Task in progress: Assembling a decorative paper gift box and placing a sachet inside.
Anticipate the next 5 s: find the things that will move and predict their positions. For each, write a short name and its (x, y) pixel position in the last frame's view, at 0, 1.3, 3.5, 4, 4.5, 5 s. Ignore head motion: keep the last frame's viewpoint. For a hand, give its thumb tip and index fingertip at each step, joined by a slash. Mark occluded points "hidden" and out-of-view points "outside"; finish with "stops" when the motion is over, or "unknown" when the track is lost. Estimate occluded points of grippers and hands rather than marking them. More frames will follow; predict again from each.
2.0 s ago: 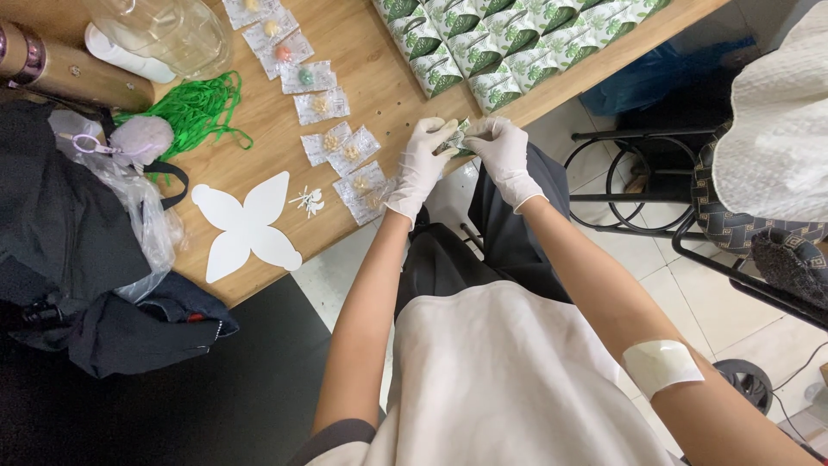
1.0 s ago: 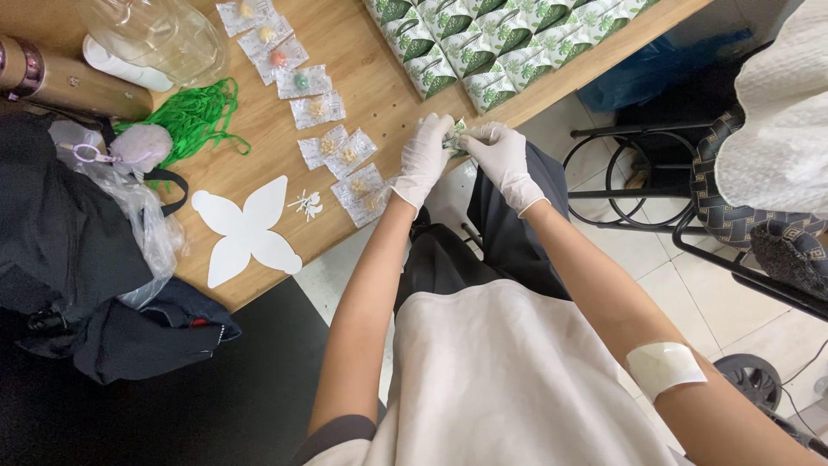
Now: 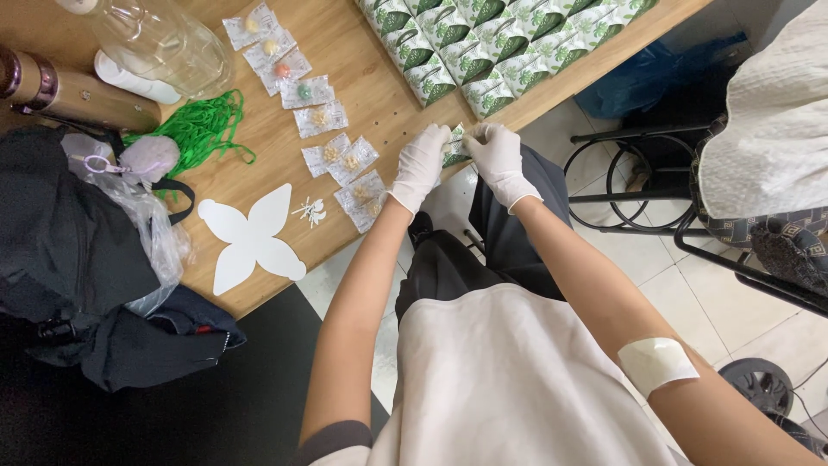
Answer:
green leaf-patterned paper gift box: (455, 146) (458, 145) (453, 121) stops
white four-petal paper box template: (252, 238) (252, 238) (252, 238) (252, 238) (239, 231) (232, 245)
left hand: (444, 141)/(447, 138) (451, 147)/(457, 134) (393, 195)/(373, 180) (293, 245)/(275, 258) (285, 254)/(295, 262) (269, 275)/(275, 274)

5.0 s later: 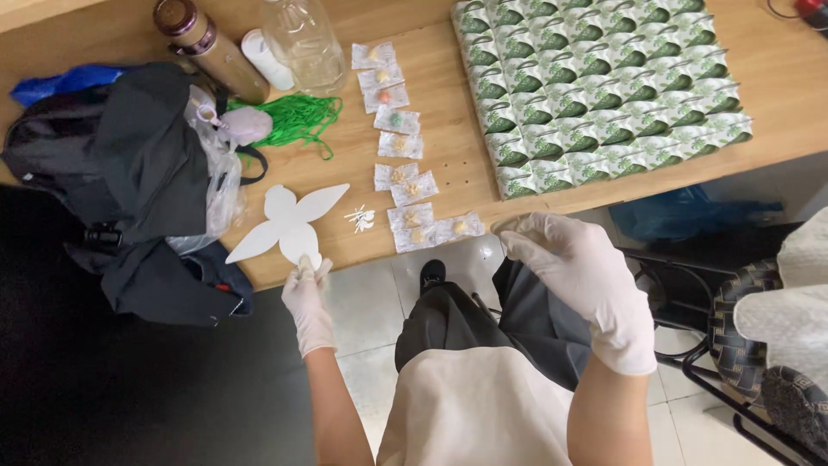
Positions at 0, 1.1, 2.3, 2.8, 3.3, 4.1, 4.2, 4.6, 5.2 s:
white four-petal paper box template: (288, 223) (285, 225) (279, 219) (328, 208) (473, 225) (493, 258) (496, 262) (490, 305) (492, 321)
left hand: (305, 262)/(310, 262) (292, 268)/(286, 272) (280, 272)/(279, 271) (314, 272)/(313, 266) (427, 266)/(424, 243) (467, 249)/(470, 205) (458, 251)/(448, 198) (479, 231)/(468, 186) (475, 242)/(477, 230)
right hand: (513, 245)/(516, 234) (506, 244)/(504, 238) (433, 203)/(421, 167) (436, 175)/(443, 140) (506, 245)/(501, 231) (563, 191)/(556, 177) (560, 194)/(552, 180) (504, 231)/(492, 216) (496, 250)/(490, 235)

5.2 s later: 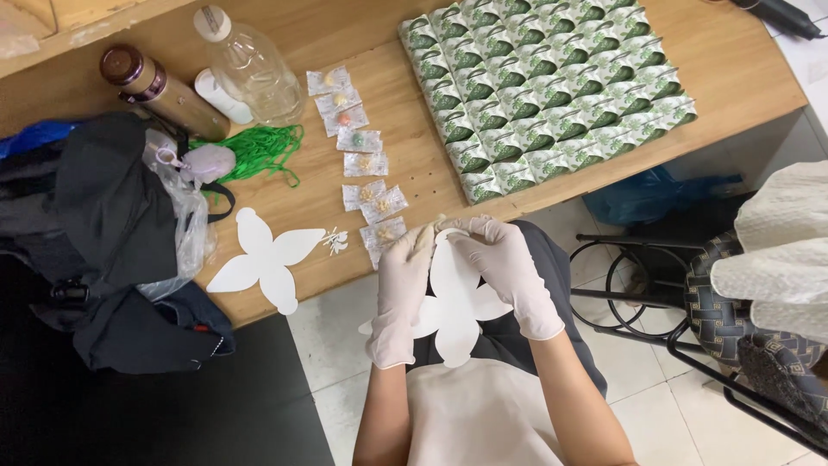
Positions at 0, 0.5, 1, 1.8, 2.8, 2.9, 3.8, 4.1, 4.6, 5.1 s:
white four-petal paper box template: (454, 307) (456, 328) (454, 342) (449, 302) (449, 222) (452, 232) (451, 269) (465, 292) (465, 305) (484, 219)
left hand: (433, 236)/(435, 226) (420, 251)/(432, 247) (414, 262)/(423, 251) (338, 241)/(336, 235) (412, 176)/(381, 140) (451, 184)/(414, 132) (436, 220)/(439, 182) (428, 235)/(443, 219) (432, 242)/(439, 234) (323, 201)/(321, 200)
right hand: (453, 241)/(447, 229) (442, 262)/(440, 246) (439, 275)/(439, 259) (473, 241)/(474, 229) (558, 196)/(583, 165) (553, 186)/(570, 149) (455, 203)/(461, 196) (461, 227)/(465, 220) (456, 249)/(458, 238) (528, 173)/(532, 168)

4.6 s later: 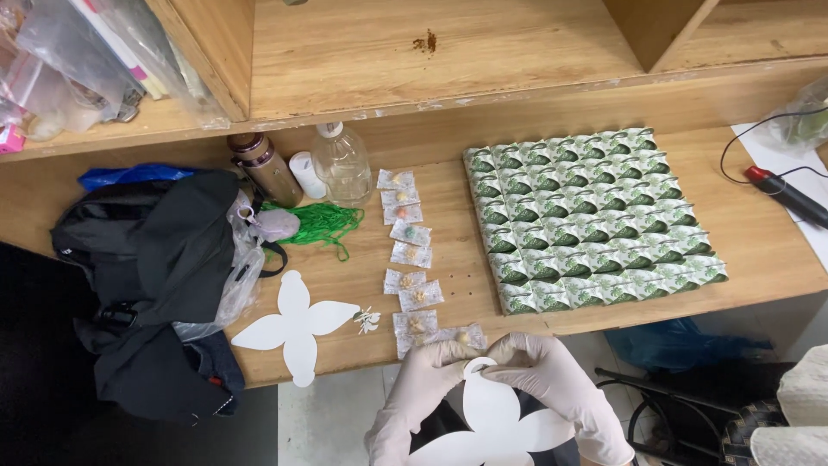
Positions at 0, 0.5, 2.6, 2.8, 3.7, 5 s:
white four-petal paper box template: (497, 438) (521, 349) (490, 331) (485, 352) (497, 370) (505, 424)
left hand: (470, 363)/(477, 356) (365, 302)/(363, 300) unknown
right hand: (493, 375)/(495, 364) (566, 314)/(570, 310) (569, 290)/(572, 280) (577, 304)/(577, 293) (525, 321)/(530, 302) (507, 373)/(508, 363)

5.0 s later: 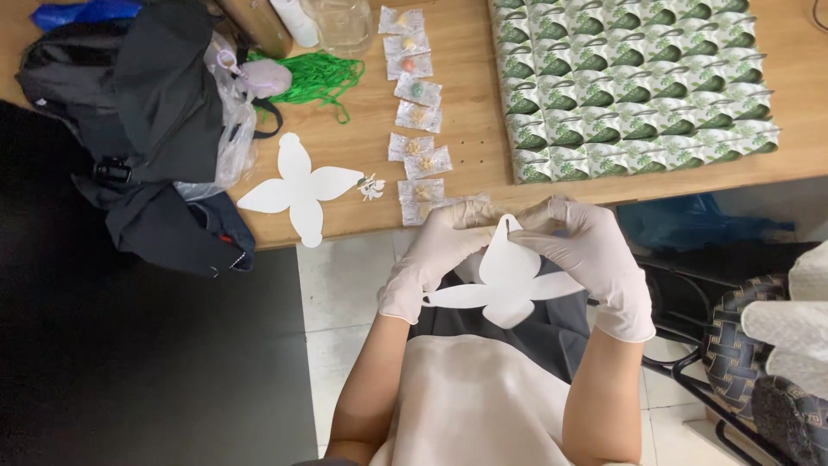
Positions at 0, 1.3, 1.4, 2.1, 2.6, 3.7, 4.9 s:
white four-petal paper box template: (508, 287) (496, 207) (503, 214) (507, 200) (497, 206) (501, 290) (527, 235)
left hand: (498, 234)/(506, 220) (462, 172)/(450, 124) (466, 163)/(456, 127) (504, 170)/(481, 121) (492, 167)/(496, 128) (491, 203)/(509, 189) (375, 186)/(372, 177)
right hand: (518, 240)/(521, 230) (600, 190)/(605, 175) (608, 190)/(614, 177) (582, 179)/(589, 161) (581, 184)/(609, 141) (525, 210)/(532, 201) (568, 203)/(568, 195)

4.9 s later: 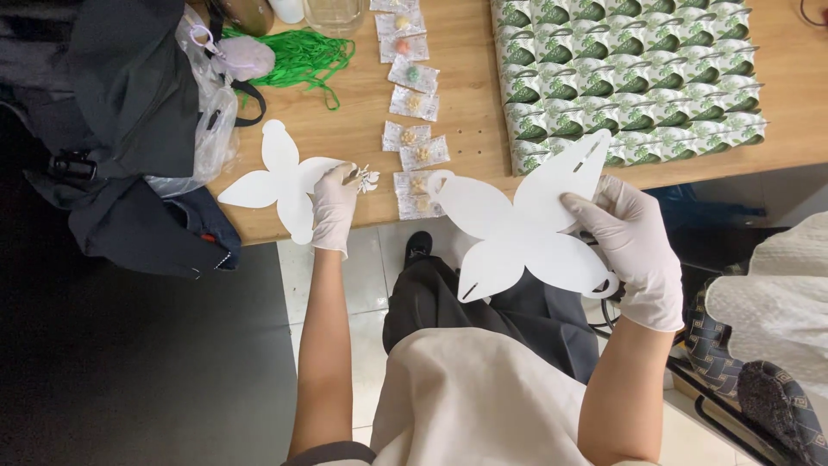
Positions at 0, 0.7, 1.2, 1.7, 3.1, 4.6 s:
white four-petal paper box template: (524, 233) (517, 172) (521, 160) (543, 192) (472, 210) (532, 282)
left hand: (358, 176)/(354, 166) (478, 194)/(483, 174) (543, 180)/(503, 116) (429, 291)/(460, 166) (422, 213)/(409, 161) (582, 241)/(581, 146)
right hand: (569, 201)/(567, 191) (583, 171)/(587, 144) (534, 210)/(544, 166) (621, 198)/(615, 156) (592, 208)/(554, 165) (650, 204)/(569, 184)

